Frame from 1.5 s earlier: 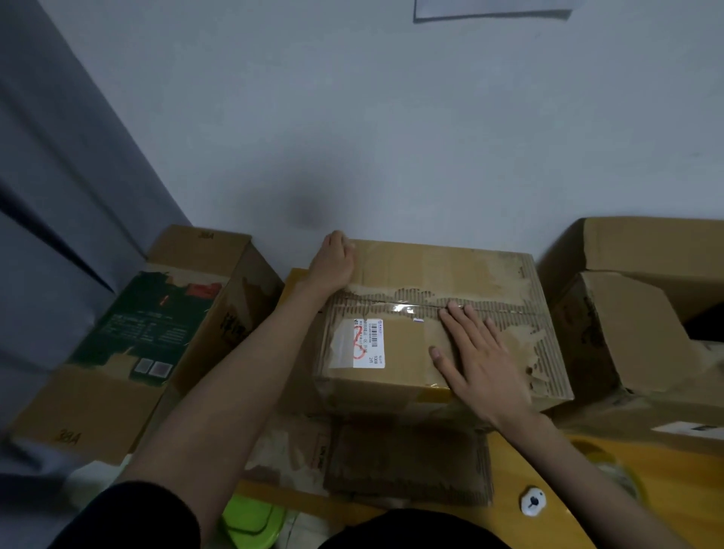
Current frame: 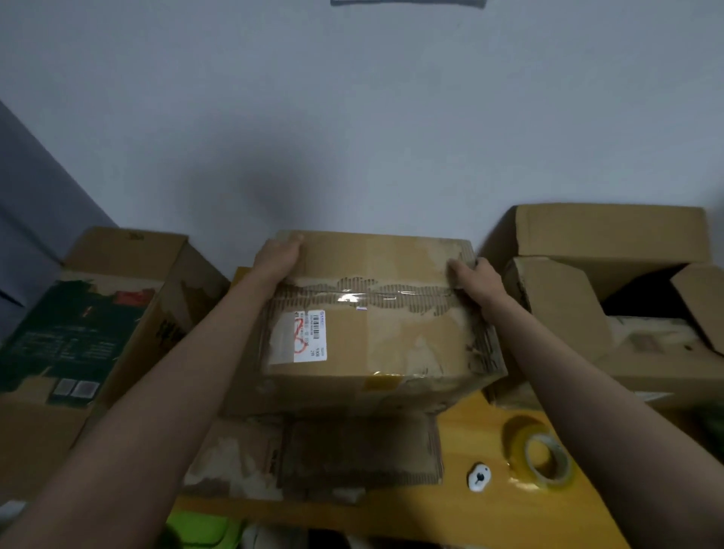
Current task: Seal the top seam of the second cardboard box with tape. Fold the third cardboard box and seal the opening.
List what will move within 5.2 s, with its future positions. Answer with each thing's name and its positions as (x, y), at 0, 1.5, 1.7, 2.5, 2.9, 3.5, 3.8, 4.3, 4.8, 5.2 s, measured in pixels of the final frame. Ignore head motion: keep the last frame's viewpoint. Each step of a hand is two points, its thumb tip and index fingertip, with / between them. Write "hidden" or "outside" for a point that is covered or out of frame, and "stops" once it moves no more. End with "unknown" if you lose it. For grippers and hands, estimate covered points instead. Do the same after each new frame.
large brown cardboard box: (376, 317) (352, 409) (356, 419) (362, 424) (352, 457) (357, 431) (358, 427) (391, 408) (437, 381) (433, 374)
left hand: (299, 230)/(282, 244) (281, 317)/(260, 322) (265, 310)/(253, 310) (250, 349)/(237, 317) (292, 412)/(305, 348) (264, 245)/(279, 250) (263, 301)/(279, 316) (350, 377)/(314, 325) (434, 398)/(410, 335) (436, 368)/(417, 313)
right hand: (449, 257)/(465, 265) (433, 315)/(447, 323) (469, 291)/(469, 299) (516, 362)/(514, 342) (465, 410)/(484, 356) (488, 419)/(497, 390) (506, 382)/(535, 388) (481, 388)/(507, 372) (522, 364)/(526, 338) (484, 356)/(487, 347)

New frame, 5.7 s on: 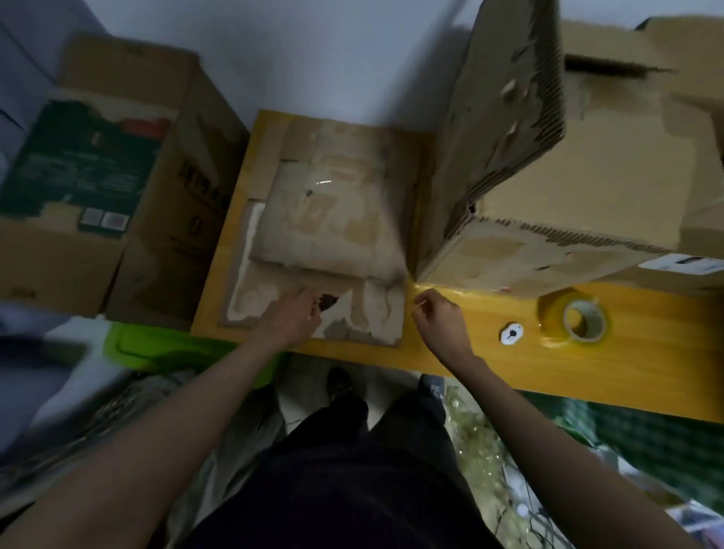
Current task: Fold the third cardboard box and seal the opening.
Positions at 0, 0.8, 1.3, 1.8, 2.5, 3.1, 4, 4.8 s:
small brown cardboard box: (334, 209) (328, 215) (318, 243) (309, 248) (297, 230) (304, 235) (307, 247) (301, 243)
left hand: (317, 311)/(312, 291) (307, 305)/(303, 302) (367, 307)/(338, 287) (308, 273)/(307, 287) (202, 221)/(217, 233) (230, 234)/(184, 183) (308, 268)/(262, 130) (284, 236)/(193, 149)
right hand: (419, 306)/(417, 300) (373, 291)/(387, 276) (347, 347)/(361, 324) (368, 272)/(379, 282) (373, 214)/(366, 209) (375, 209)/(369, 199) (373, 221)/(367, 214) (309, 245)/(338, 185)

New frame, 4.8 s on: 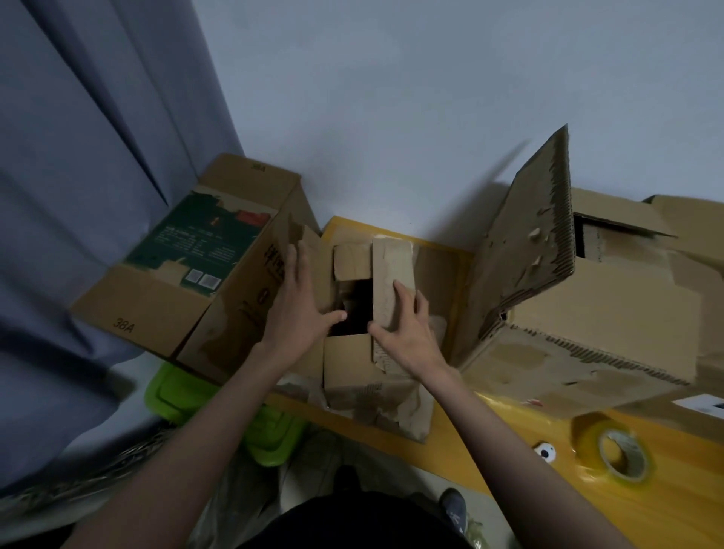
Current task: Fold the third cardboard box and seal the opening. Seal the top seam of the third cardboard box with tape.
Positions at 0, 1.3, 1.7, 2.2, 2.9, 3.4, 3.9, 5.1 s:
small brown cardboard box: (362, 320) (362, 317) (367, 326) (386, 325) (398, 328) (398, 327) (388, 327) (382, 320)
yellowish packing tape roll: (617, 453) (617, 453) (617, 453) (617, 453) (617, 450) (620, 460) (468, 405) (405, 328)
left hand: (349, 312)/(302, 242) (318, 291)/(300, 254) (332, 316)/(305, 280) (396, 332)/(383, 299) (420, 350)/(399, 315) (419, 351)/(397, 316) (410, 328)/(399, 310) (396, 308)/(396, 306)
right hand: (366, 323)/(396, 281) (368, 321)/(392, 278) (381, 342)/(400, 294) (403, 342)/(413, 307) (593, 467)/(602, 446) (603, 481)/(615, 463) (478, 422)/(477, 428) (407, 327)/(404, 330)

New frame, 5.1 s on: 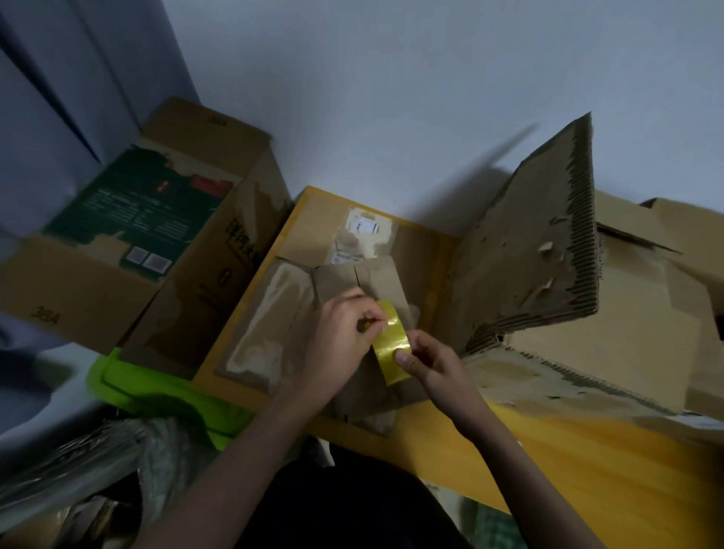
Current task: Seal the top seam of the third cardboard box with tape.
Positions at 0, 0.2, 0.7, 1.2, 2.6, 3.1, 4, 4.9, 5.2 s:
small brown cardboard box: (364, 328) (364, 328) (364, 328) (364, 328) (375, 341) (376, 344) (380, 345) (353, 328) (357, 325)
yellowish packing tape roll: (390, 342) (392, 342) (393, 321) (384, 309) (434, 467) (423, 476) (419, 456) (424, 420) (420, 416)
left hand: (383, 322)/(383, 321) (376, 304)/(378, 307) (344, 214)/(345, 213) (346, 241)/(350, 243) (361, 267)/(353, 261) (360, 269)/(353, 263) (352, 267)/(342, 284) (409, 364)/(403, 320) (410, 366)/(405, 320)
right hand: (395, 347)/(390, 348) (395, 335)/(405, 356) (390, 300)/(384, 304) (374, 285)/(379, 308) (417, 412)/(427, 438) (412, 428)/(418, 444) (408, 420)/(404, 440) (417, 390)/(414, 410) (407, 390)/(410, 412)

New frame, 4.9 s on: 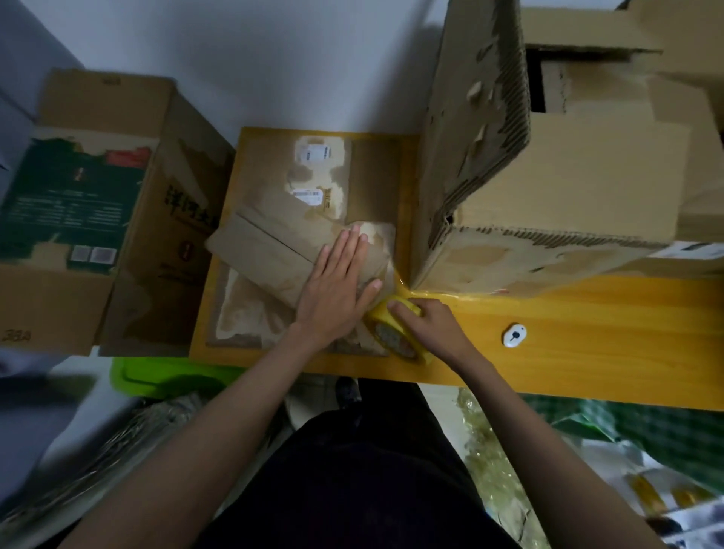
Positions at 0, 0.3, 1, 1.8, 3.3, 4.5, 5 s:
yellowish packing tape roll: (398, 329) (396, 327) (390, 327) (390, 327) (382, 322) stops
small white box cutter: (515, 335) (515, 335) (506, 339) (370, 263) (361, 297) (371, 285) (384, 286)
left hand: (376, 280)/(360, 237) (379, 281)/(362, 236) (367, 281)/(363, 238) (352, 324)/(337, 267) (383, 325)/(380, 330) stops
right hand: (389, 303)/(393, 323) (382, 306)/(389, 327) (518, 346)/(516, 327) (371, 261)/(361, 259) (363, 300)/(352, 300) (396, 276)/(361, 278) (395, 286)/(383, 283)

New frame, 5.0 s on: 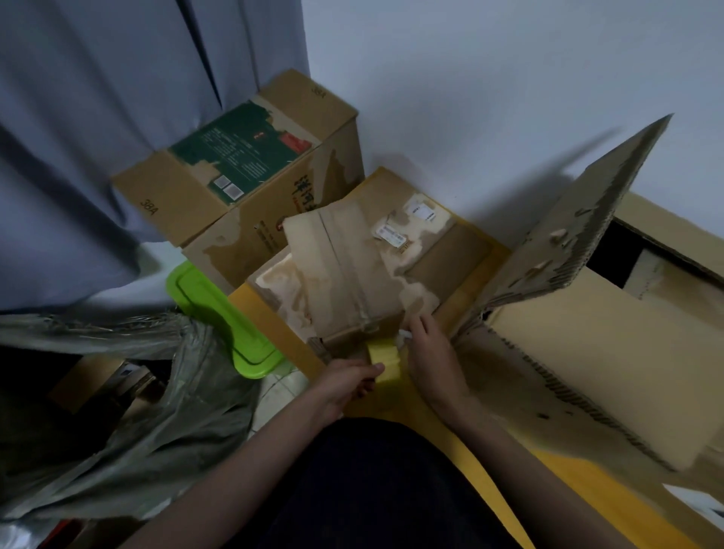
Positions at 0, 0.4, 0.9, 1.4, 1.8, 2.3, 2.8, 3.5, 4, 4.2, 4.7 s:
yellowish packing tape roll: (385, 364) (381, 385) (406, 386) (426, 374) (429, 358) (426, 355) (418, 363) (408, 381) (401, 403) (393, 403) (392, 407)
small white box cutter: (403, 337) (443, 430) hidden hidden hidden hidden hidden hidden hidden hidden hidden
left hand: (384, 367)/(380, 374) (379, 386)/(377, 389) (395, 407)/(402, 392) (443, 380)/(441, 336) (437, 362)/(434, 340) (433, 357)/(427, 341) (426, 352)/(419, 347) (415, 363)/(414, 352) (414, 375)/(408, 365) (406, 377)/(399, 373) (402, 381)/(399, 368)
right hand: (411, 345)/(403, 335) (442, 434)/(438, 434) (422, 388)/(412, 375) (423, 384)/(422, 369) (411, 386)/(426, 354) (409, 377)/(422, 345) (403, 382)/(409, 350) (393, 396)/(402, 359) (397, 416)/(399, 377) (389, 418)/(390, 375) (387, 421)/(390, 372)

